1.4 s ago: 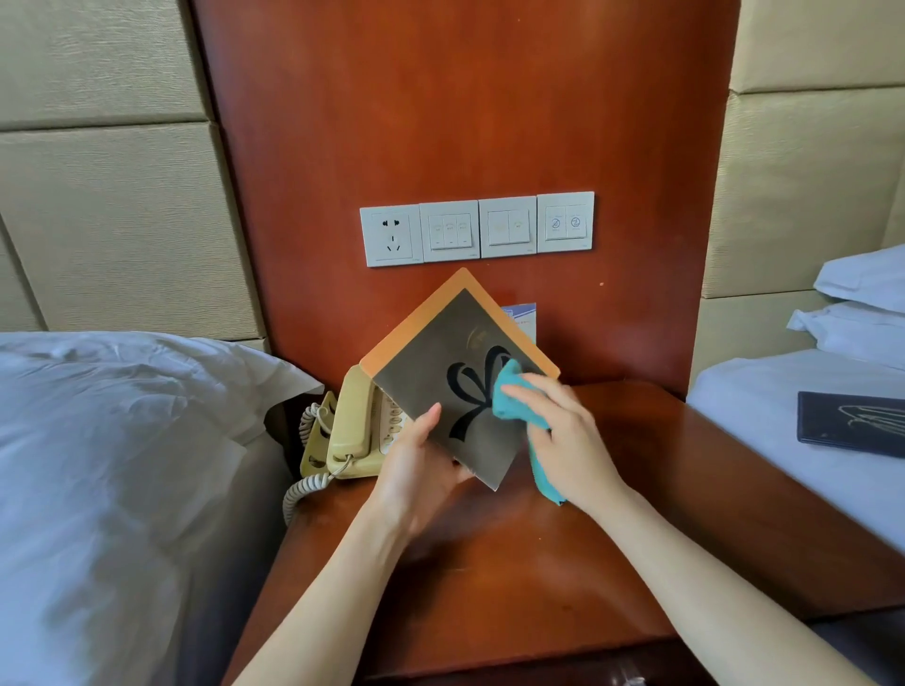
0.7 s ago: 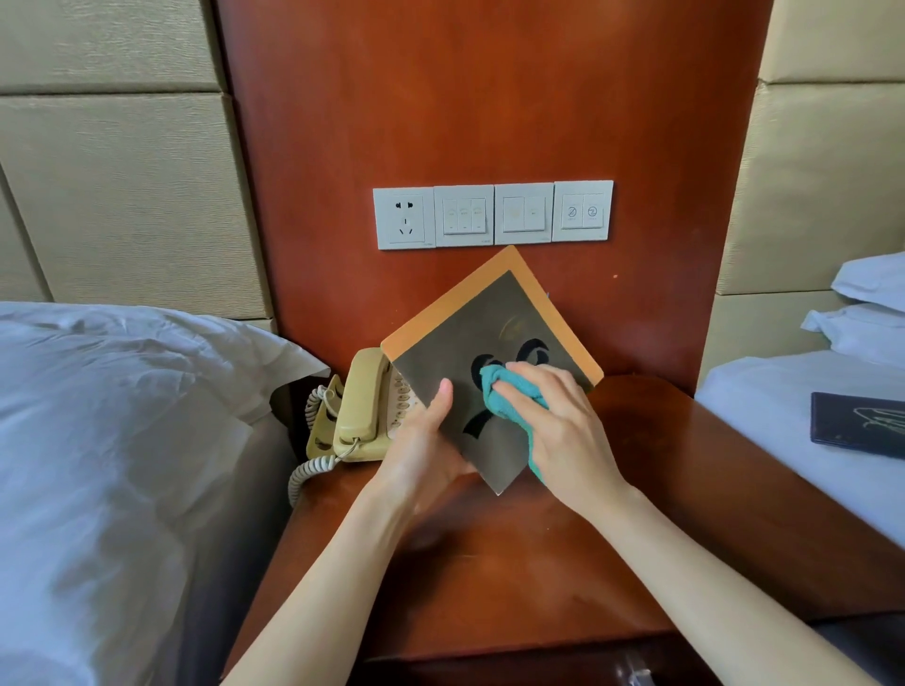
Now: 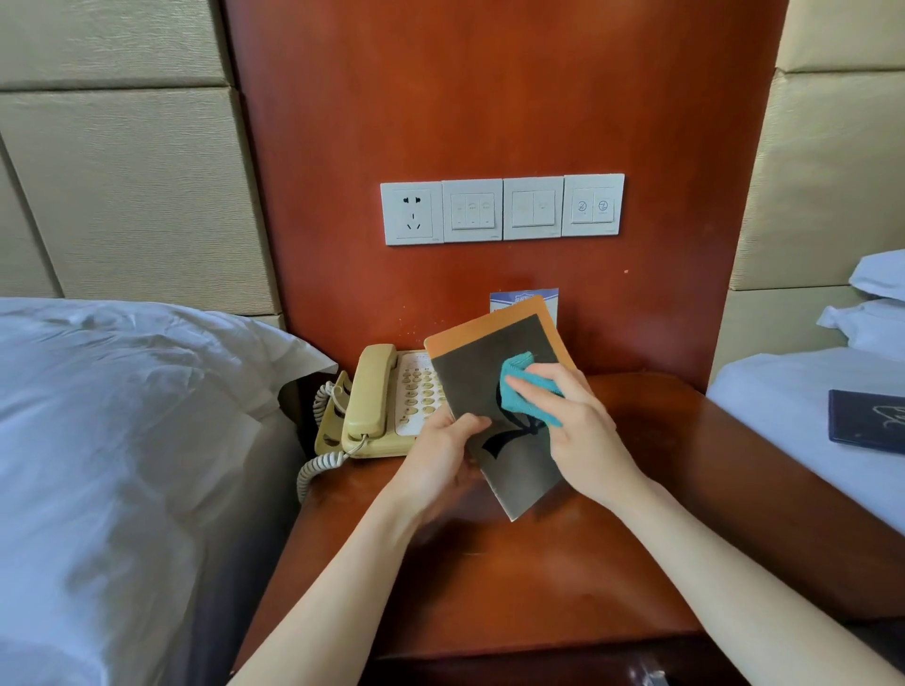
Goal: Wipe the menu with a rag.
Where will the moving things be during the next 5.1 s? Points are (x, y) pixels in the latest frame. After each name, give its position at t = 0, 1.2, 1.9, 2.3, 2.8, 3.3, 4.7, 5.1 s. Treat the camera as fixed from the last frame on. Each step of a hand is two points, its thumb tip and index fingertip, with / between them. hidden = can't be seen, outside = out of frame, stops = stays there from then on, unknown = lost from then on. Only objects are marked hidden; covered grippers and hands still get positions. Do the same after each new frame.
gray menu with orange border: (509, 407) (567, 445) (444, 349) (467, 362) (479, 357) (496, 343) (498, 364) (530, 395)
teal rag: (523, 392) (601, 390) (518, 457) (561, 418) (564, 429) (579, 426) (485, 411) (611, 389)
left hand: (488, 418)/(504, 399) (523, 444)/(542, 425) (441, 387)/(450, 366) (441, 380)/(451, 364) (454, 380)/(461, 363) (457, 384)/(453, 363) (444, 370)/(466, 352) (489, 397)/(506, 372)
right hand: (545, 424)/(512, 375) (615, 368)/(608, 327) (518, 449)/(497, 440) (573, 386)/(565, 368) (549, 384)/(549, 383) (569, 381)/(583, 373) (496, 439)/(466, 385) (607, 367)/(598, 376)

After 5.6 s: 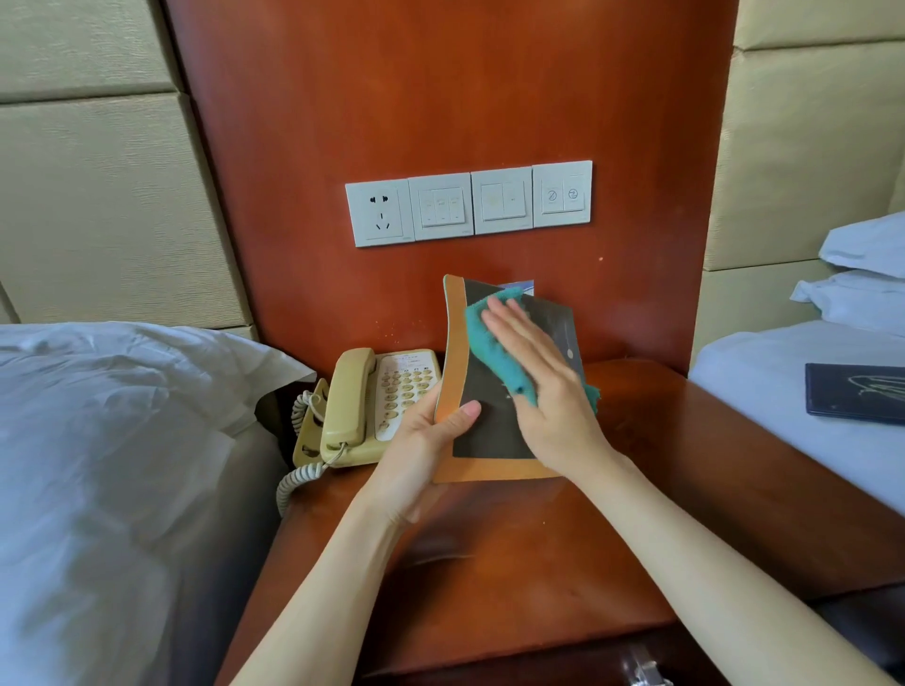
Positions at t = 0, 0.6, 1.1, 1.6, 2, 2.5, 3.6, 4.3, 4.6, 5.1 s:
gray menu with orange border: (509, 385) (513, 383) (463, 373) (454, 358) (424, 367) (438, 365) (577, 310) (601, 402) (644, 394) (625, 382)
teal rag: (498, 351) (518, 352) (518, 373) (574, 423) (553, 441) (592, 478) (642, 500) stops
left hand: (484, 404)/(496, 372) (478, 408)/(495, 378) (437, 389)/(446, 358) (410, 380)/(415, 347) (379, 380)/(380, 352) (393, 382)/(398, 359) (464, 348)/(453, 327) (500, 406)/(521, 395) (527, 390)/(554, 381) (544, 398)/(558, 389)
right hand: (505, 374)/(491, 307) (520, 380)/(507, 311) (532, 406)/(508, 343) (572, 389)/(557, 338) (541, 380)/(527, 354) (556, 448)/(552, 447) (636, 336)/(613, 308) (677, 411)/(613, 394) (714, 408)/(658, 390) (694, 392)/(642, 389)

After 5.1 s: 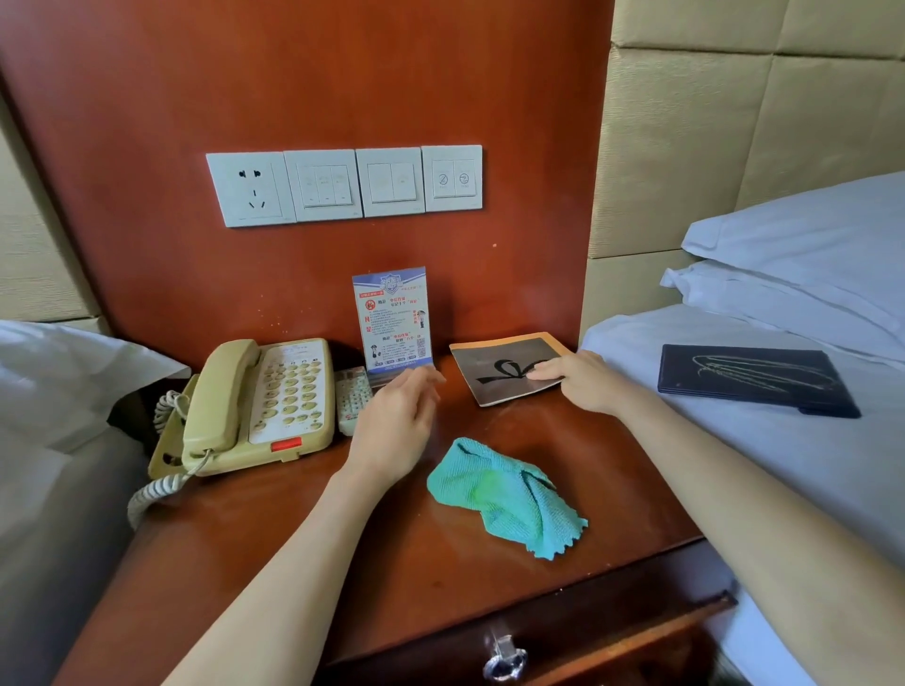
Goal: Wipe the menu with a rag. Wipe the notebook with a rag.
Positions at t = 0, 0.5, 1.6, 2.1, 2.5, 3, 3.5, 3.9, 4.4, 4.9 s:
gray menu with orange border: (513, 366) (515, 368) (542, 371) stops
teal rag: (505, 495) (505, 495) (505, 495) (505, 495) (505, 495) (505, 495) (505, 495) (480, 479) (504, 385) (455, 258)
dark blue notebook: (756, 378) (756, 378) (756, 374) (752, 369) (659, 311) (462, 326) (400, 319) (374, 324) (384, 341) (389, 326)
left hand: (427, 389)/(442, 379) (422, 392)/(439, 384) (668, 377)/(651, 347) (665, 371)/(672, 375) (566, 317)/(560, 279) (361, 294)/(348, 276) (363, 388)/(391, 370) (330, 393)/(348, 376) (333, 412)/(348, 391) (334, 394)/(353, 374)
right hand: (572, 374)/(528, 372) (566, 379)/(531, 368) (838, 379)/(837, 347) (847, 398)/(819, 364) (756, 343)/(791, 306) (551, 335)/(544, 350) (476, 359)/(461, 365) (458, 465)/(461, 397) (512, 380)/(518, 337) (467, 254)/(472, 216)

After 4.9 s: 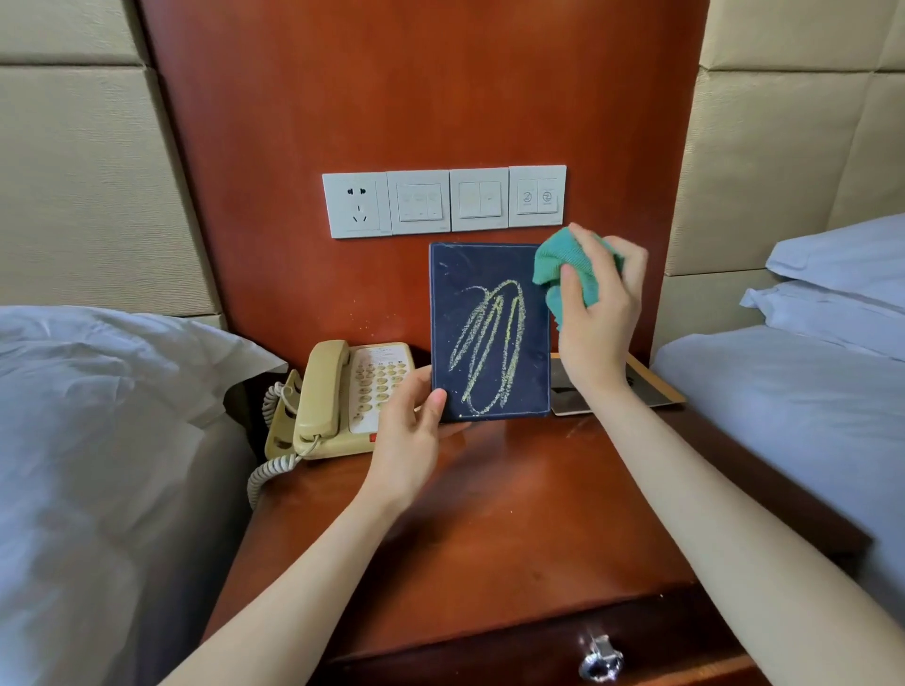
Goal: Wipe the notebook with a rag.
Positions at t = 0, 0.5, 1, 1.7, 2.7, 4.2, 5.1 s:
teal rag: (563, 269) (511, 355) (521, 379) (537, 379) (515, 383) (490, 484) (614, 363)
dark blue notebook: (489, 331) (465, 339) (482, 356) (512, 399) (517, 395) (472, 365) (486, 381)
left hand: (435, 391)/(454, 374) (420, 390)/(436, 370) (427, 399)/(449, 379) (452, 417)/(481, 402) (453, 419)/(474, 398) (408, 406)/(426, 393) (420, 406)/(443, 395)
right hand: (570, 266)/(576, 231) (515, 373)/(506, 338) (533, 393)/(509, 365) (548, 413)/(513, 389) (522, 434)/(487, 400) (517, 515)/(481, 508) (630, 318)/(606, 320)

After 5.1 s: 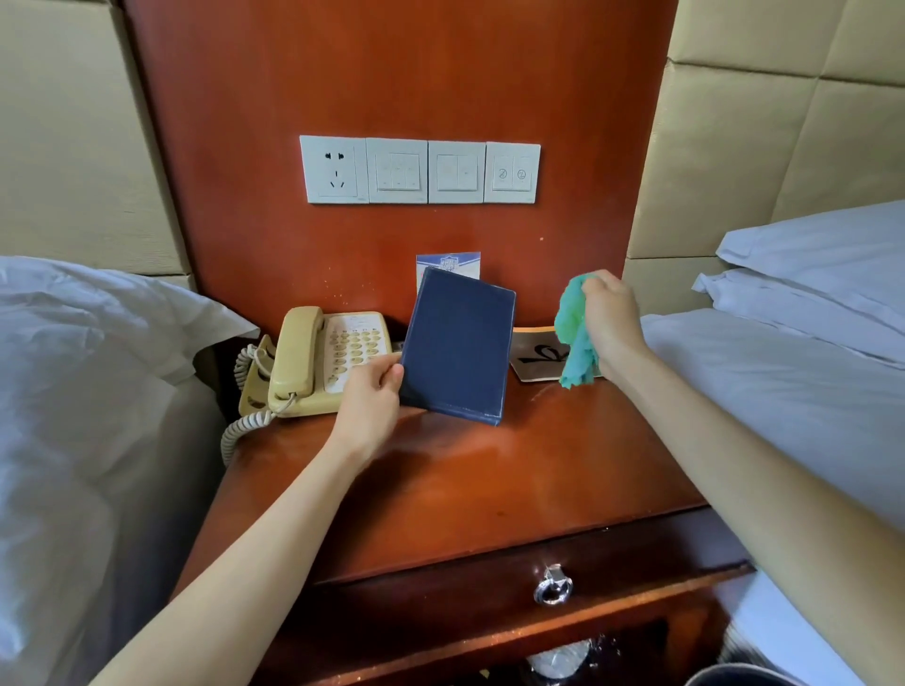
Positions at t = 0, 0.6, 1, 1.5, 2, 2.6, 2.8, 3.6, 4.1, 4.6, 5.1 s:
teal rag: (575, 330) (488, 403) (495, 409) (544, 320) (542, 391) (479, 430) (511, 400) (516, 310) (510, 384) (526, 390) (469, 359)
dark blue notebook: (458, 345) (440, 319) (440, 316) (474, 337) (453, 332) (423, 307) (430, 317) (462, 354) (426, 339) (415, 330) (438, 358)
left hand: (394, 366)/(417, 357) (374, 355)/(387, 341) (374, 358)/(394, 341) (401, 359)/(419, 337) (327, 312)/(366, 320) (411, 353)/(421, 341) (406, 355)/(414, 341) (414, 356)/(435, 358) (384, 344)/(402, 337) (371, 345)/(387, 342) (402, 349)/(421, 353)
right hand: (592, 289)/(570, 290) (457, 386)/(461, 361) (467, 380)/(480, 367) (527, 268)/(547, 239) (523, 336)/(531, 338) (462, 369)/(475, 356) (493, 336)/(513, 326) (492, 254)/(485, 211) (530, 378)/(481, 328) (518, 366)/(518, 313) (462, 380)/(427, 336)

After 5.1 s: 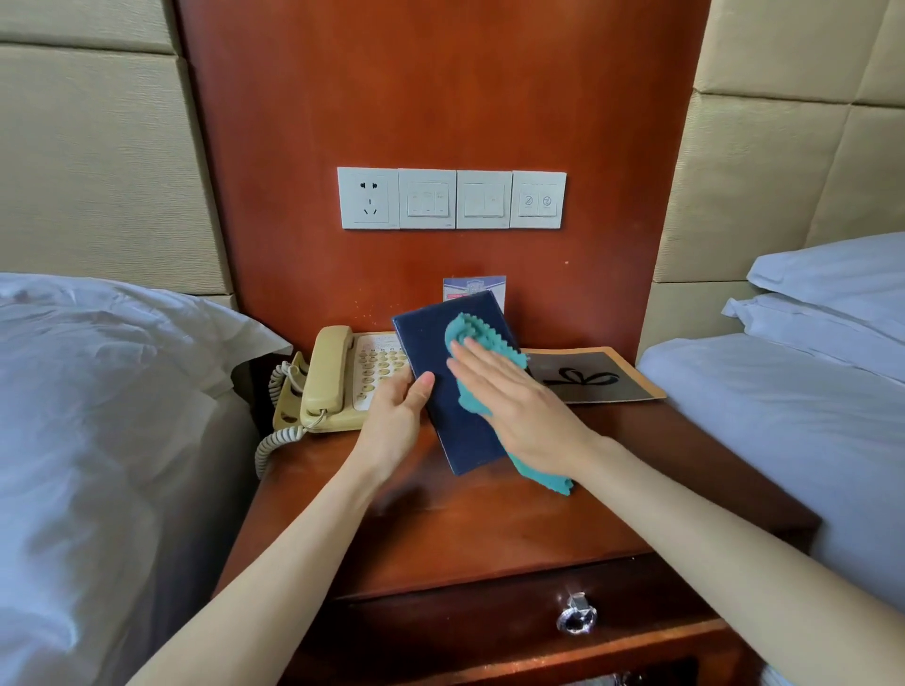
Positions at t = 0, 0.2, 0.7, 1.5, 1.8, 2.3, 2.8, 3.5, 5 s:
teal rag: (495, 382) (518, 387) (499, 418) (559, 460) (578, 422) (570, 360) (499, 316) (517, 327) (452, 402)
dark blue notebook: (464, 380) (471, 382) (477, 386) (515, 393) (502, 386) (477, 378) (482, 388) (485, 390) (471, 377)
left hand: (429, 371)/(448, 375) (438, 375)/(457, 374) (438, 378)/(459, 376) (440, 393)/(463, 362) (446, 366)/(440, 320) (427, 366)/(453, 368) (431, 371)/(461, 370) (435, 376)/(462, 379) (417, 384)/(445, 378)
right hand: (487, 402)/(454, 358) (522, 393)/(485, 344) (472, 391)/(438, 354) (548, 353)/(540, 368) (554, 348)/(559, 339) (582, 287)/(592, 257) (520, 337)/(499, 300) (545, 346)/(513, 310) (462, 435)/(427, 402)

